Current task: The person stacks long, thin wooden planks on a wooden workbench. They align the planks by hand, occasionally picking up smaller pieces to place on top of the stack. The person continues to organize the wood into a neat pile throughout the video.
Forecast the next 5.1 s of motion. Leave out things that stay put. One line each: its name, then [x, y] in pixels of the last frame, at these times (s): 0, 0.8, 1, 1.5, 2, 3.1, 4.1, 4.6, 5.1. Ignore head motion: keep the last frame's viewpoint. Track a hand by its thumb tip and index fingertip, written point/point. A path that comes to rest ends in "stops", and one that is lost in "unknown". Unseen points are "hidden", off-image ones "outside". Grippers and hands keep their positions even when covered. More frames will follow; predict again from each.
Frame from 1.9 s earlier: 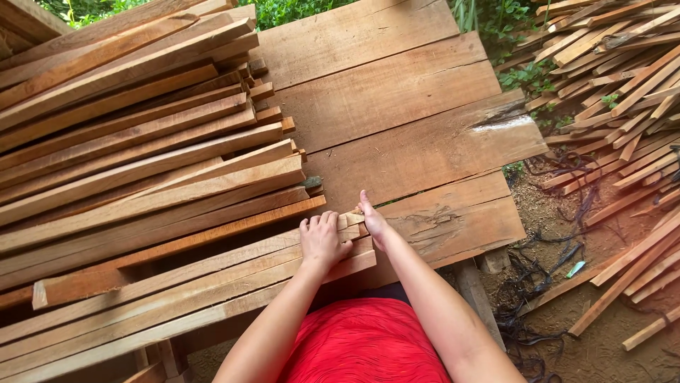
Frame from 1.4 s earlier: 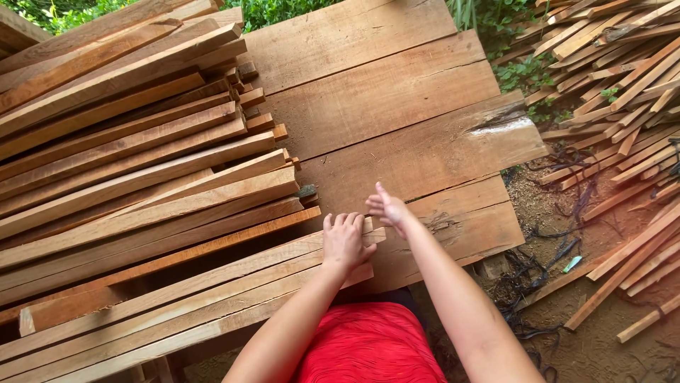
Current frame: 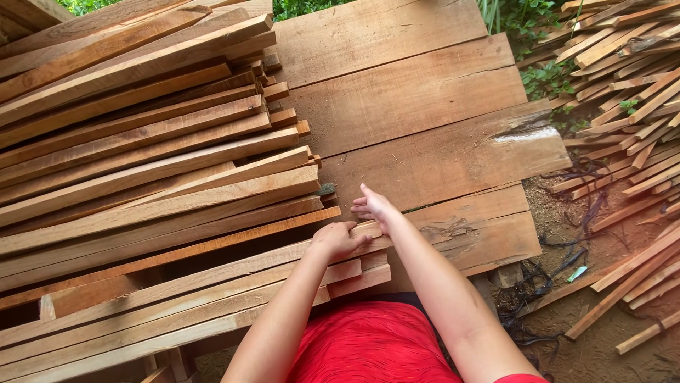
bundle of long pale wooden planks: [191, 304] [192, 301] [192, 300] [191, 297] [190, 296] [188, 295] [190, 283] [187, 280] [195, 278]
left hand: [370, 240]/[354, 226] [371, 236]/[353, 223] [370, 234]/[354, 222] [352, 260]/[341, 238] [348, 263]/[343, 248] [328, 289]/[318, 262] [363, 268]/[358, 248] [365, 276]/[353, 225] [354, 270]/[354, 229]
right hand: [362, 185]/[354, 203] [373, 192]/[355, 209] [377, 191]/[354, 207] [387, 198]/[366, 210] [378, 194]/[360, 204] [381, 208]/[363, 219] [381, 204]/[359, 212] [377, 208]/[361, 213] [373, 196]/[365, 197]

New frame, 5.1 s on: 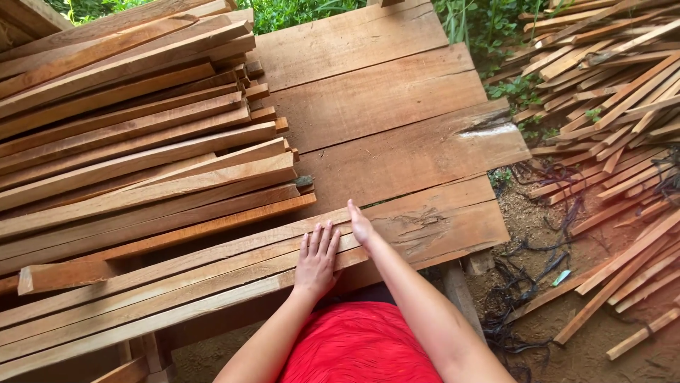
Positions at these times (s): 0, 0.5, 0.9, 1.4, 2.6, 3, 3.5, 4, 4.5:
bundle of long pale wooden planks: [181, 283] [176, 285] [129, 305] [89, 315] [52, 311] [2, 332] [4, 334] [14, 327] [7, 329]
left hand: [338, 271]/[336, 229] [335, 272]/[332, 229] [306, 284]/[291, 233] [155, 296]/[149, 265] [83, 343]/[45, 301] [13, 365]/outside [9, 369]/outside [8, 358]/outside outside
right hand: [355, 199]/[348, 203] [348, 205]/[347, 204] [297, 228]/[310, 204] [200, 284]/[217, 242] [74, 295]/[104, 261] outside/[7, 311] [17, 366]/[3, 309] [38, 359]/[11, 313] [26, 362]/outside

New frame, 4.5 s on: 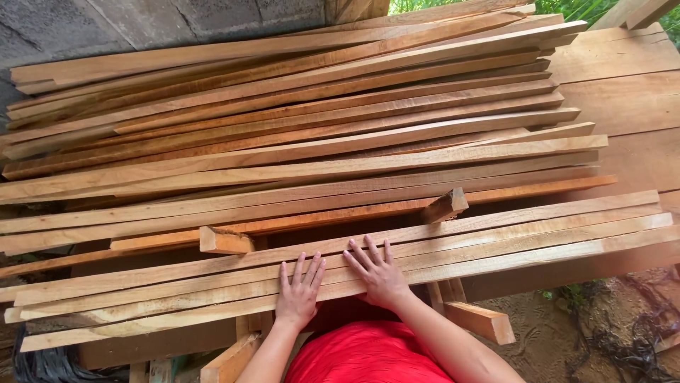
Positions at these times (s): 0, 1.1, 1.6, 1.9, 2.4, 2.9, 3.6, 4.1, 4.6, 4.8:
bundle of long pale wooden planks: [338, 267] [331, 269] [324, 267] [291, 275] [242, 289] [226, 292] [204, 299] [220, 285] [292, 281] [294, 277]
left hand: [311, 296]/[322, 259] [327, 275]/[336, 271] [326, 288]/[333, 285] [287, 355]/[298, 348] [159, 312]/[182, 299] [135, 329]/[165, 307] [141, 324]/[169, 303] [218, 374]/[230, 378] [303, 286]/[313, 284] [295, 282]/[306, 279]
right hand: [361, 299]/[346, 250] [334, 256]/[352, 245] [324, 260]/[337, 235] [262, 295]/[250, 273] [163, 288]/[190, 256] [142, 289]/[179, 262] [129, 284]/[167, 264] [223, 302]/[216, 287] [301, 263]/[321, 240] [304, 264]/[322, 243]

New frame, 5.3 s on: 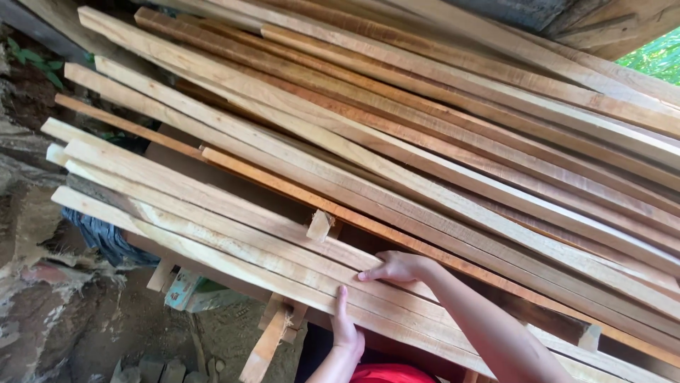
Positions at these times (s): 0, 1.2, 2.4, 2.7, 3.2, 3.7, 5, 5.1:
bundle of long pale wooden planks: [335, 279] [320, 277] [213, 241] [202, 237] [200, 241] [198, 241] [175, 239] [192, 240]
left hand: [340, 290]/[346, 283] [269, 352]/[284, 350] [147, 244]/[175, 234] [125, 243]/[160, 231] [126, 245]/[155, 230] [136, 234]/[161, 233] [125, 271]/[166, 273] [146, 267]/[184, 261]
right hand: [362, 279]/[381, 253] [295, 294]/[290, 267] [160, 206]/[204, 195] [139, 198]/[176, 198] [131, 201]/[175, 190] [118, 203]/[168, 193] [163, 204]/[195, 196] [186, 200]/[221, 202]

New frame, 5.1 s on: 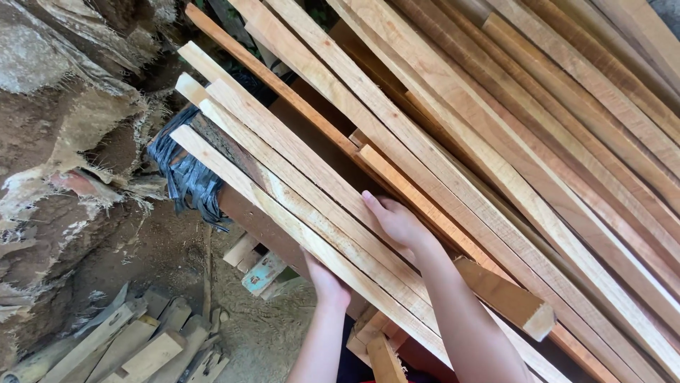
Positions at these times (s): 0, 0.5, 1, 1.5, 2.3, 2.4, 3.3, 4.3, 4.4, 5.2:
bundle of long pale wooden planks: [345, 234] [353, 236] [364, 246] [455, 307] outside outside outside outside outside outside
left hand: [296, 250]/[315, 245] [328, 248]/[350, 238] [337, 247]/[361, 234] [354, 282]/[318, 261] outside/[566, 378] outside outside/[598, 377] outside outside [528, 381]/[503, 362]
right hand: [367, 195]/[381, 200] [384, 206]/[401, 212] [372, 225]/[398, 209] [457, 345]/[479, 324] outside outside outside outside outside [567, 382]/outside

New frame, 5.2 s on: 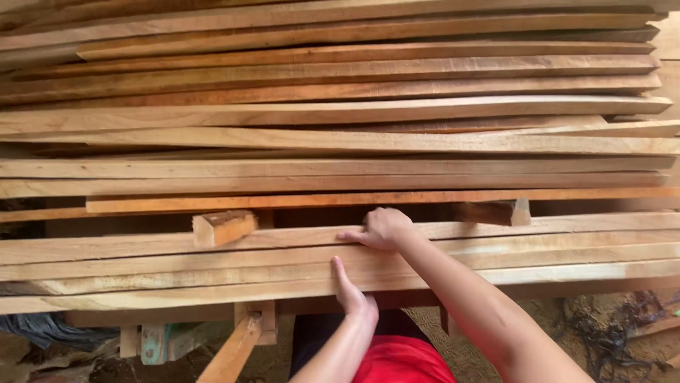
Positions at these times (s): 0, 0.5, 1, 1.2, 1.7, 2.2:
bundle of long pale wooden planks: [345, 260] [334, 256] [254, 266] [243, 263] [222, 274] [209, 276]
left hand: [332, 260]/[340, 257] [349, 266]/[356, 266] [201, 336]/[216, 320] [154, 296]/[177, 288] [148, 303]/[182, 289] [139, 303]/[177, 291]
right hand: [340, 238]/[374, 238] [338, 237]/[362, 223] [235, 300]/[224, 281] [162, 277]/[161, 238] [130, 258]/[187, 239] [116, 261]/[175, 246]

